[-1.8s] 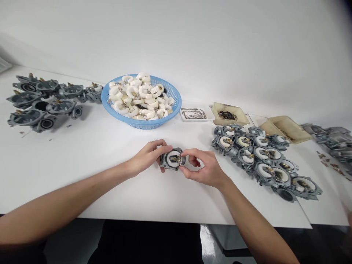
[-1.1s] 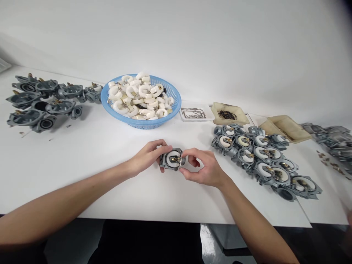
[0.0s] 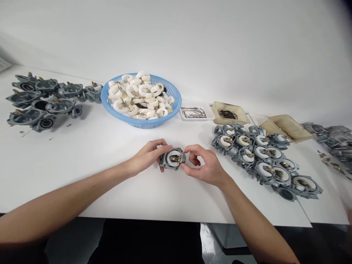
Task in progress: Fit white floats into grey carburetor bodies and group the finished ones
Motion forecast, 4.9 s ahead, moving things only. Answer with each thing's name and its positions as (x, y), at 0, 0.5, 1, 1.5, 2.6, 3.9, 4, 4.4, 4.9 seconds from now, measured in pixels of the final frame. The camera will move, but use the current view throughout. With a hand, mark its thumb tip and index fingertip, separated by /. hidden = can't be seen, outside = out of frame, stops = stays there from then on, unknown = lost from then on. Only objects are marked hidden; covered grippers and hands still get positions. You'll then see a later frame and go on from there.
right hand: (184, 166)/(183, 156) (183, 166)/(183, 155) (182, 167)/(182, 159) (182, 168)/(182, 160) (182, 168)/(182, 160) (179, 168)/(180, 156) (179, 168)/(179, 157) (180, 168)/(179, 156) (177, 170)/(176, 155)

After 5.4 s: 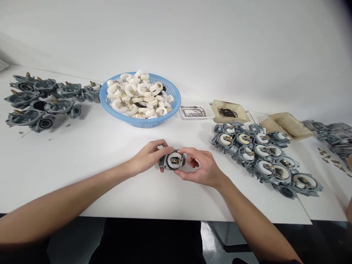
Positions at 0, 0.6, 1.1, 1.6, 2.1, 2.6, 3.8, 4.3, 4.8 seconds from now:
grey carburetor body with white float: (173, 161) (173, 159) (173, 158) (173, 158) (173, 158) (174, 160) hidden (258, 128) (258, 128)
left hand: (175, 147)/(169, 155) (174, 145)/(168, 154) (175, 145)/(169, 154) (174, 145)/(169, 154) (175, 145)/(169, 155) (175, 146)/(170, 155) (176, 151)/(172, 151) (176, 153)/(172, 151) (175, 157)/(172, 158)
right hand: (177, 169)/(178, 154) (182, 165)/(181, 156) (183, 165)/(183, 158) (183, 165)/(183, 159) (183, 165)/(182, 159) (173, 172)/(175, 147) unknown

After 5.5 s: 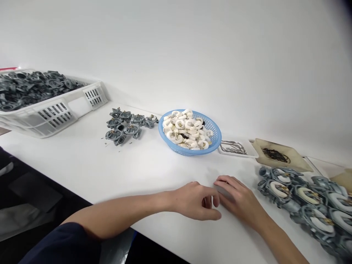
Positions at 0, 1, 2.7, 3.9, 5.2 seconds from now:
empty grey carburetor body: (132, 131) hidden hidden (206, 168) (202, 186)
right hand: (218, 190)/(215, 186) (221, 198)/(215, 187) (221, 201)/(215, 188) (221, 195)/(215, 188) (213, 131)/(210, 130)

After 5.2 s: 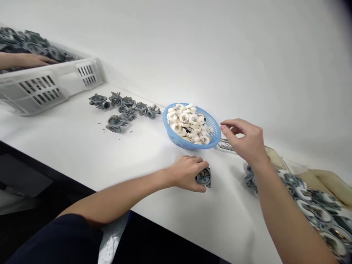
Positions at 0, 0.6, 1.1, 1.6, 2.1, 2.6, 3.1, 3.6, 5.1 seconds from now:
empty grey carburetor body: (203, 177) (203, 181) (198, 185) (202, 180) (201, 179) (200, 173) (199, 174) (198, 174) (138, 120)
grey carburetor body with white float: (153, 111) (153, 111) (153, 111) (153, 111) (153, 111) (153, 111) (153, 108) (156, 94) (262, 167)
left hand: (204, 189)/(205, 171) (201, 187)/(207, 178) (200, 188)/(200, 184) (200, 188)/(203, 175) (201, 190)/(203, 174) (201, 185)/(199, 169) unknown
right hand: (220, 128)/(217, 127) (137, 131)/(136, 136) (133, 138)/(133, 145) (208, 130)/(209, 133) (240, 124)/(235, 126) (168, 108)/(167, 108) (150, 117)/(150, 104) (157, 105)/(154, 93) (258, 175)/(248, 153)

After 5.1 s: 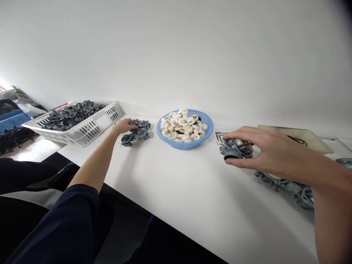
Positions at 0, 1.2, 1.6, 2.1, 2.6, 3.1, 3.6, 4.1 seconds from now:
grey carburetor body with white float: (235, 150) (231, 152) (230, 152) (229, 152) (229, 152) (229, 153) (219, 157) (217, 176)
left hand: (138, 127)/(134, 125) (135, 133)/(128, 129) (132, 131)/(127, 130) (137, 132)/(131, 127) (133, 141)/(128, 137) (138, 141)/(129, 135) (169, 153)/(167, 141) (212, 172)/(218, 178)
right hand: (227, 158)/(221, 139) (223, 161)/(218, 143) (222, 160)/(217, 142) (222, 160)/(218, 142) (222, 162)/(217, 143) (221, 162)/(216, 144) (215, 171)/(209, 144) (209, 194)/(209, 162)

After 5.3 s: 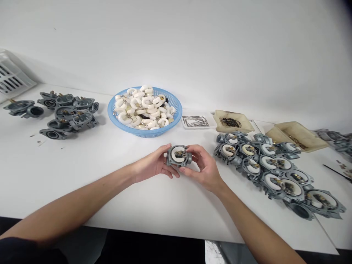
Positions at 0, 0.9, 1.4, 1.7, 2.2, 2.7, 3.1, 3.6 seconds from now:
right hand: (181, 168)/(186, 153) (183, 168)/(183, 155) (183, 169)/(183, 158) (183, 168)/(182, 156) (183, 165)/(183, 155) (185, 160)/(184, 151) (180, 168)/(184, 147) (183, 163)/(185, 152)

